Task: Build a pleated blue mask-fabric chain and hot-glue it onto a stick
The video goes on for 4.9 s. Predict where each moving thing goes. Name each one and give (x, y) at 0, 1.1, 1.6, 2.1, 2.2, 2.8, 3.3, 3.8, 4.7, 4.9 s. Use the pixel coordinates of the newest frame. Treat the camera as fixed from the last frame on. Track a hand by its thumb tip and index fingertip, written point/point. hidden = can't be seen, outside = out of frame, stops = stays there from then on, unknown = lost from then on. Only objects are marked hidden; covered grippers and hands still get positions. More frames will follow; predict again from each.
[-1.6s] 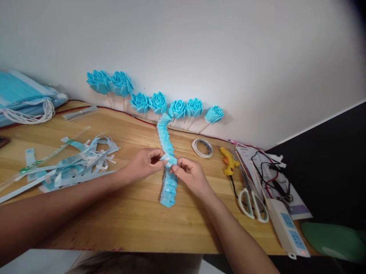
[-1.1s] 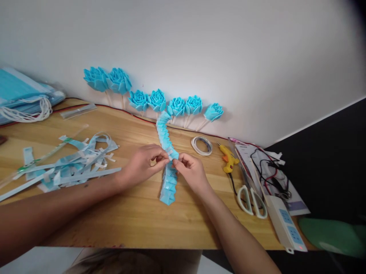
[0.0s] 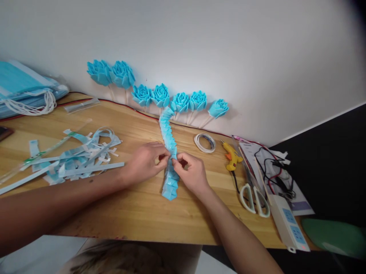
right hand: (174, 161)/(177, 167) (173, 162)/(179, 167) (176, 158)/(175, 158) (174, 160)/(173, 164) (173, 160)/(174, 165) (176, 160)/(176, 165) (177, 156)/(172, 151) (177, 156)/(175, 157) (173, 161)/(172, 163) (174, 159)/(175, 163)

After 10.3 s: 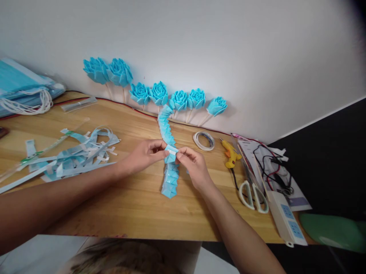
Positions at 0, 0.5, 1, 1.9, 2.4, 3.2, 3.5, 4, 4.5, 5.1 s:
folded blue mask-fabric petal: (171, 154) (171, 156) (170, 150) (171, 152) (171, 153) (150, 120) (127, 128) (153, 155) (200, 192) (166, 211)
left hand: (171, 152)/(167, 156) (169, 153)/(165, 160) (166, 146)/(164, 151) (170, 153)/(168, 158) (170, 154)/(168, 158) (142, 119)/(136, 128) (118, 130)/(111, 141) (144, 161)/(140, 168) (153, 196)/(157, 198) (153, 188)/(162, 190)
right hand: (177, 153)/(177, 159) (174, 156)/(175, 161) (181, 152)/(178, 153) (175, 156)/(171, 162) (175, 158)/(171, 162) (161, 143)/(157, 153) (134, 162)/(133, 142) (157, 164)/(159, 161) (207, 195)/(206, 191) (177, 212)/(176, 217)

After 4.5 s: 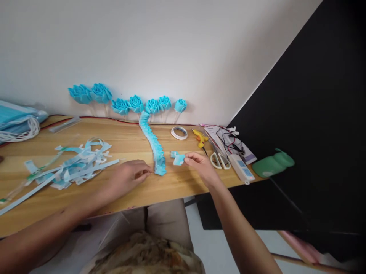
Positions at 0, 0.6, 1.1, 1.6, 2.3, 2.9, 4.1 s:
folded blue mask-fabric petal: (179, 160) (161, 183) (160, 177) stops
left hand: (149, 172)/(152, 175) (148, 172)/(155, 173) (156, 172)/(153, 176) (154, 170)/(158, 174) (155, 169)/(158, 174) (154, 171)/(160, 174) (153, 171)/(158, 176)
right hand: (183, 159)/(183, 159) (169, 181)/(169, 184) (169, 179)/(164, 179) (170, 177)/(164, 175) (171, 175)/(164, 173) (172, 176)/(164, 173) (179, 181)/(169, 175)

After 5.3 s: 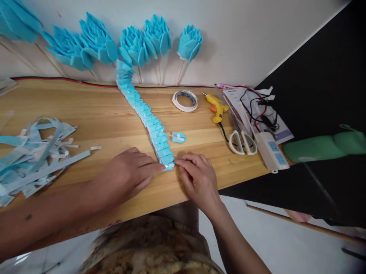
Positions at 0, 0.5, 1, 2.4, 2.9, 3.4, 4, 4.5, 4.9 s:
folded blue mask-fabric petal: (178, 138) (178, 138) (178, 138) (178, 138) (178, 138) (178, 138) (175, 138) (145, 143) (152, 148)
left hand: (153, 172)/(163, 172) (156, 172)/(160, 172) (155, 172)/(160, 174) (155, 172)/(160, 175) (158, 172)/(156, 174) (112, 178)/(117, 179) (14, 149)/(18, 161) (106, 153)/(117, 141) (149, 143)/(145, 151)
right hand: (183, 167)/(174, 162) (178, 168)/(174, 167) (170, 166)/(173, 168) (175, 165)/(175, 171) (181, 169)/(181, 175) (181, 160)/(172, 153) (180, 134)/(180, 138) (154, 137)/(150, 129) (166, 137)/(155, 131)

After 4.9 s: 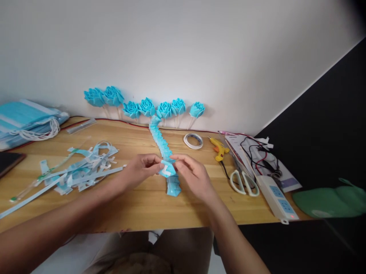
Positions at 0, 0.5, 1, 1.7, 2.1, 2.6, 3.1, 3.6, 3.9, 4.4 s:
folded blue mask-fabric petal: (167, 169) (165, 156) (162, 156) (166, 157) (165, 158) (164, 159) (164, 159) (165, 152) stops
left hand: (166, 165)/(162, 171) (162, 151)/(160, 161) (159, 155)/(155, 164) (161, 160)/(164, 161) (162, 161)/(162, 161) (161, 161)/(162, 162) (159, 162)/(160, 165) (157, 155)/(158, 159) (157, 152)/(157, 160) (165, 150)/(165, 155)
right hand: (177, 163)/(171, 159) (172, 158)/(171, 165) (166, 160)/(168, 166) (167, 159)/(168, 165) (167, 162)/(166, 168) (167, 162)/(166, 168) (167, 164)/(164, 168) (170, 159)/(170, 164) stops

